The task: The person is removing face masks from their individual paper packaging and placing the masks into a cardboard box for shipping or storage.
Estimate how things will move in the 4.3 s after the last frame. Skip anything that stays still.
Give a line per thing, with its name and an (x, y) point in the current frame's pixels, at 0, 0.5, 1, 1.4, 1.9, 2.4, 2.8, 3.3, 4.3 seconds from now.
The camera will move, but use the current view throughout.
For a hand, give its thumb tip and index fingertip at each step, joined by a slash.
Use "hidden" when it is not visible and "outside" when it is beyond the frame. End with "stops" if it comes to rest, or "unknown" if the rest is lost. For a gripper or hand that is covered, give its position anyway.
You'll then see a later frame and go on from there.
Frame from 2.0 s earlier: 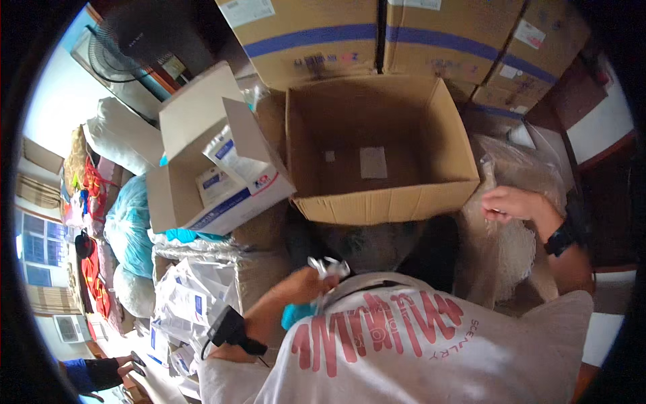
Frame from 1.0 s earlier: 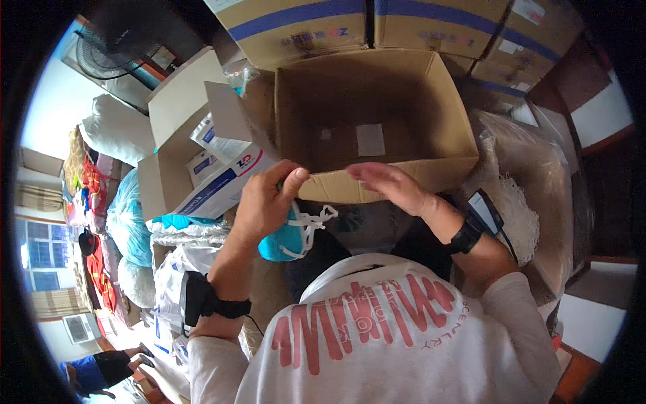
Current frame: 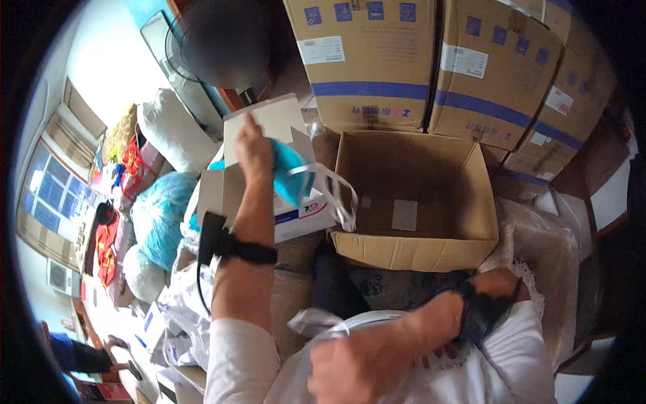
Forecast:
first bunch of turquoise face masks: (291, 174) (327, 191) (287, 157) (320, 193) (311, 164) (183, 208) (221, 163) stops
stack of white paper mask packets: (293, 178) (293, 178) (293, 178) (293, 178) (293, 178) (293, 178) (293, 178) (282, 167) (262, 162)
first bunch of white elastic straps: (333, 192) (372, 249) (301, 257) (367, 248) (346, 286) hidden hidden hidden hidden
left hand: (249, 109)/(265, 129) (279, 136)/(301, 156) (237, 139)/(255, 138) (276, 138)/(297, 155) (250, 136)/(271, 146) (146, 225)/(160, 217) (180, 148)/(182, 148) (278, 162)/(275, 156) (266, 144)/(265, 143)
right hand: (328, 349)/(342, 342) (341, 200)/(344, 204) (300, 330)/(299, 319) (332, 181)/(333, 188) (363, 314)/(357, 307) (570, 262)/(574, 262) (522, 248)/(527, 251) (431, 220)/(430, 217) (328, 202)/(334, 171)

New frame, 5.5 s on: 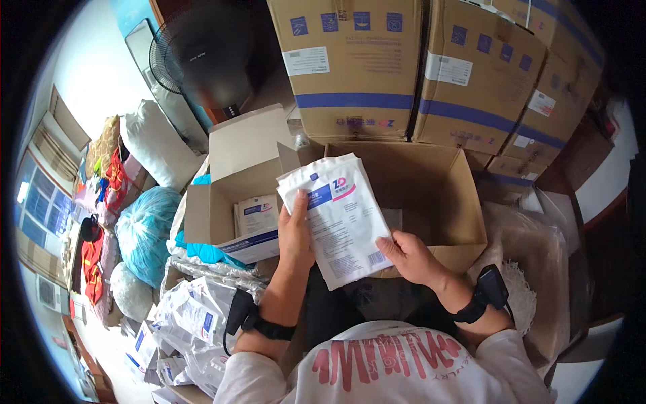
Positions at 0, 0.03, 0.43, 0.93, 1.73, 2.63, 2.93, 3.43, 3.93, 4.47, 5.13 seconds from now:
stack of white paper mask packets: (338, 220) (340, 220) (347, 239) (356, 298) (357, 239) (340, 236) (333, 250) (339, 257) (290, 280) (189, 309) hidden
second bunch of turquoise face masks: hidden hidden hidden hidden (375, 226) (437, 137) (405, 243) (406, 259) (328, 218) (426, 177) (470, 216)
second bunch of white elastic straps: hidden hidden hidden hidden hidden (439, 201) (413, 270) (419, 247) (422, 229) (425, 214) (456, 253)
left hand: (300, 192)/(309, 186) (301, 193)/(310, 187) (288, 208)/(274, 197) (375, 269)/(368, 268) (342, 191)/(341, 199) (305, 210)/(306, 207) (305, 224)/(307, 217) (316, 236)/(316, 229) (254, 257)/(255, 259) (195, 312)/(173, 310) (257, 322)/(238, 313)
right hand: (381, 241)/(375, 239) (382, 242)/(377, 242) (386, 243)/(385, 251) (383, 278)/(393, 271) (430, 286)/(441, 278) (486, 124)/(481, 131) (385, 220)/(377, 210) (354, 238)/(349, 231) (359, 203)/(362, 204) (451, 163)/(451, 171) (495, 202)/(495, 211)

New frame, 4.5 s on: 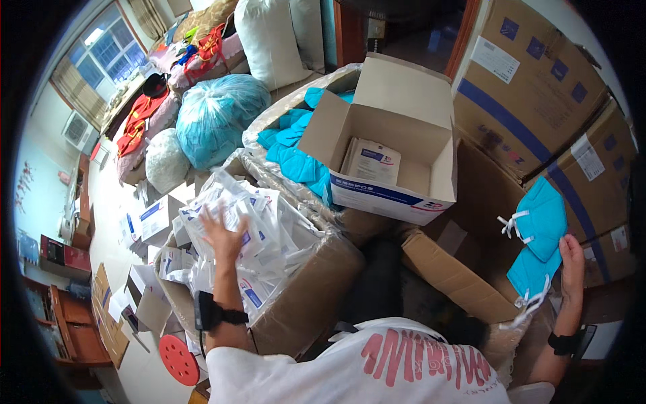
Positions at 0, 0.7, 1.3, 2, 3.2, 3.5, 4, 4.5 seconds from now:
second bunch of turquoise face masks: (539, 234) (540, 286) (508, 266) (527, 294) (505, 288) (501, 268) (481, 220) (471, 207)
second bunch of white elastic straps: (520, 263) (511, 307) (499, 290) (510, 320) (501, 306) (476, 308) (505, 268) (494, 251)
left hand: (237, 224)/(212, 209) (285, 258)/(270, 239) (291, 218)/(293, 211) (514, 285)/(512, 281) (534, 264)/(534, 250) (533, 230)/(514, 232) (512, 172)/(492, 176) (503, 149)/(481, 160)
right hand: (562, 238)/(557, 243) (564, 289)/(559, 295) (535, 264)/(530, 269) (552, 285)/(551, 265) (519, 271)/(517, 263) (510, 282)/(509, 262) (513, 282)/(499, 285) (517, 268)/(505, 275)

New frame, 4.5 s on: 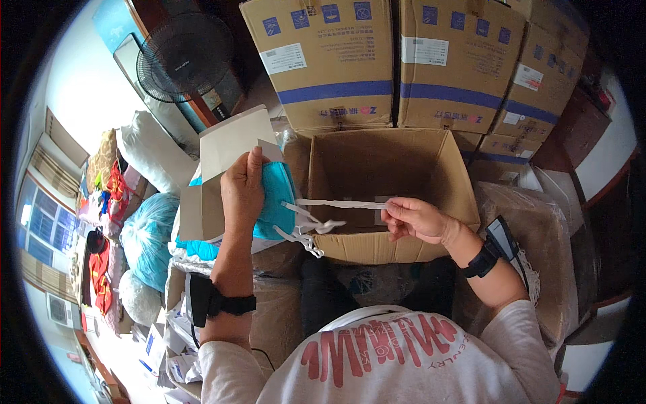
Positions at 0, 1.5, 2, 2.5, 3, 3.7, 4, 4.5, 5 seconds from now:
second bunch of turquoise face masks: (275, 202) (254, 227) (329, 294) (329, 308) (339, 311) (288, 288) (299, 207) (318, 160) (310, 154)
second bunch of white elastic straps: (333, 214) (320, 229) (339, 255) (376, 302) (366, 284) (292, 315) (304, 259) (351, 236) (341, 226)
left hand: (256, 148)/(264, 164) (262, 193)/(259, 194) (345, 260)/(342, 259) (363, 310)/(343, 308) (371, 294)/(354, 291) (295, 251)/(296, 260) (288, 142)/(300, 164) (304, 88)/(319, 110) (292, 84)/(306, 104)
right hand: (389, 206)/(384, 219) (374, 224)/(375, 233) (356, 271)/(359, 267) (406, 304)/(420, 303) (381, 297)/(389, 308) (471, 239)/(477, 252) (411, 204)/(402, 216) (371, 223)/(345, 252) (356, 243)/(345, 262)

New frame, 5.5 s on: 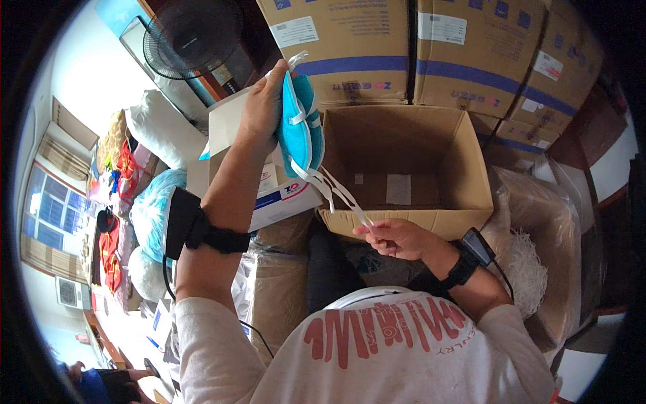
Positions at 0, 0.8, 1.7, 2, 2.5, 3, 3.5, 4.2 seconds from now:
second bunch of turquoise face masks: (301, 125) (305, 129) (317, 264) (337, 290) (326, 284) (316, 279) (319, 265) (308, 236)
second bunch of white elastic straps: (338, 194) (348, 198) (348, 208) (356, 254) (378, 295) (327, 251) (341, 267) (339, 260)
left hand: (287, 57)/(299, 74) (282, 65)/(301, 84) (356, 238)/(347, 215) (366, 271)/(359, 271) (380, 305)/(388, 311) (343, 248)/(327, 254) (333, 224)/(329, 231) (296, 179)/(310, 192)
right hand: (369, 227)/(357, 238) (364, 220)/(356, 231) (360, 233)/(366, 234) (374, 265)/(380, 261) (429, 301)/(438, 302) (445, 258)/(441, 260) (412, 266)/(410, 266) (334, 244)/(323, 234)

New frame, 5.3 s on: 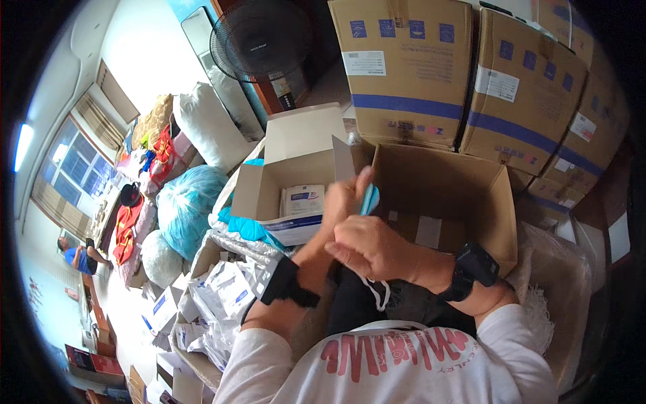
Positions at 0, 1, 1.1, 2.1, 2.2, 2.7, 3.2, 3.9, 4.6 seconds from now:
second bunch of turquoise face masks: (370, 199) (355, 194) (356, 197) (305, 220) (320, 234) (306, 293) (218, 214) hidden hidden
second bunch of white elastic straps: (378, 293) (387, 203) (387, 202) (585, 268) (562, 301) hidden hidden hidden hidden
left hand: (373, 178)/(362, 193) (312, 152)/(335, 165) (315, 153)/(338, 165) (287, 170)/(302, 187) (303, 179)/(316, 199) (276, 262)/(293, 274) (187, 210)/(201, 213) (303, 186)/(306, 184) (309, 204)/(300, 201)
right hand: (335, 252)/(352, 249) (378, 210)/(374, 209) (386, 206)/(380, 203) (591, 270)/(589, 271) (565, 304)/(568, 302) (513, 252)/(513, 250) (488, 258)/(490, 257) (382, 199)/(382, 182) (350, 204)/(353, 179)

